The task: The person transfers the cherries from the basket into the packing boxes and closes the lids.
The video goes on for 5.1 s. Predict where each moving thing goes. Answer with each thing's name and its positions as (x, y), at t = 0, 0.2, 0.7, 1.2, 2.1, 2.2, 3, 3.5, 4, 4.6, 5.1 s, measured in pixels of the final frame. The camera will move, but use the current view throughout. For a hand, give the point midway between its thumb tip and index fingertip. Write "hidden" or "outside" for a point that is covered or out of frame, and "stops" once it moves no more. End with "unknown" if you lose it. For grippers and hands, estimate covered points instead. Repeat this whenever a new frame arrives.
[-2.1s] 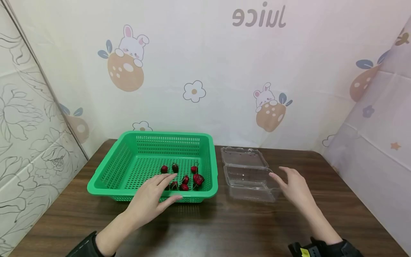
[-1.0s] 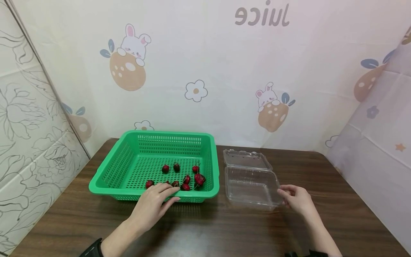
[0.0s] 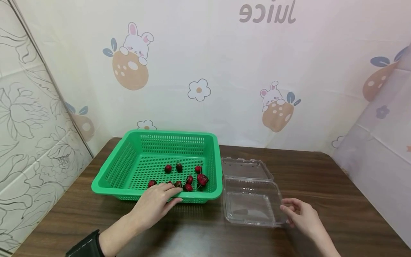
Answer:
pair of red cherries: (187, 187) (187, 187) (187, 187) (187, 187) (188, 188) (187, 188) (184, 185) (186, 174) (193, 169) (209, 175) (228, 186)
left hand: (188, 198) (188, 199) (189, 192) (187, 188) (186, 188) (185, 188) (183, 180) (183, 171) (188, 169) (203, 178) (222, 190)

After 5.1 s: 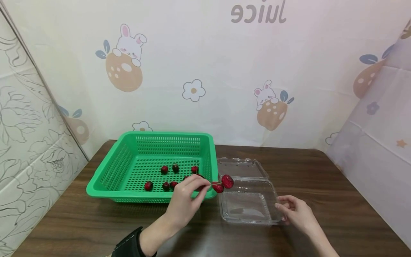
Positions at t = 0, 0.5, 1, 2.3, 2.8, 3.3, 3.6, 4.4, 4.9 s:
pair of red cherries: (223, 184) (237, 197) (240, 208) (238, 213) stops
left hand: (217, 189) (233, 201) (240, 211) (239, 212) (245, 217) (245, 220) (243, 220) (220, 183) (200, 177)
right hand: (283, 203) (283, 204) (283, 204) (283, 204) (284, 203) (285, 192) (284, 186) (280, 188) (280, 189)

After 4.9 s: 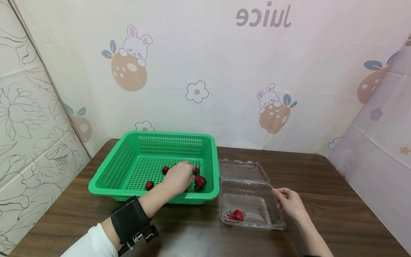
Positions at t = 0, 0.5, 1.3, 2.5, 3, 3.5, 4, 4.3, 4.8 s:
pair of red cherries: (178, 187) (178, 187) (185, 189) (193, 174) (203, 172) (221, 177) (239, 189) (246, 198) (250, 207)
left hand: (200, 178) (195, 182) (192, 180) (196, 170) (207, 170) (224, 179) (242, 192) (250, 201) (256, 211)

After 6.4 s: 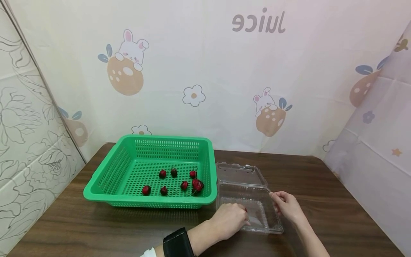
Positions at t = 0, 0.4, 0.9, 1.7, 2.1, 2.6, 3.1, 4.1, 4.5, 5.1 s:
pair of red cherries: (246, 210) (243, 212) (238, 215) stops
left hand: (255, 226) (255, 221) (250, 206) (222, 181) (214, 178) (209, 182) (208, 188) (207, 191) (206, 189) (206, 176)

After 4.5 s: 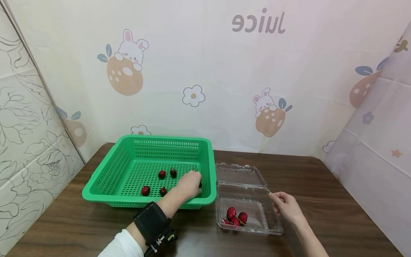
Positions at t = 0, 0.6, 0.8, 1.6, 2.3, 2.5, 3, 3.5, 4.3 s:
pair of dark red cherries: (200, 185) (197, 182) (196, 180) (201, 173) (219, 180) (225, 185) (240, 196) (250, 203) (257, 211)
left hand: (206, 189) (205, 177) (204, 173) (210, 165) (229, 172) (236, 176) (251, 188) (261, 198) (266, 208)

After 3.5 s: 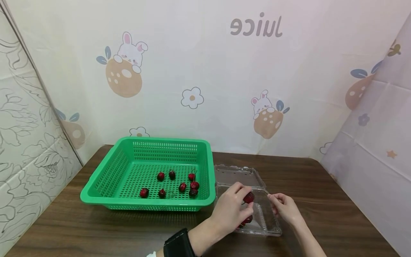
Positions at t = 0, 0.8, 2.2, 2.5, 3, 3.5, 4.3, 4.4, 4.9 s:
pair of dark red cherries: (249, 204) (256, 212) (263, 222) (264, 222) (261, 221) (258, 220) stops
left hand: (260, 198) (265, 209) (269, 223) (269, 223) (271, 220) (266, 210) (240, 194) (236, 191) (211, 184)

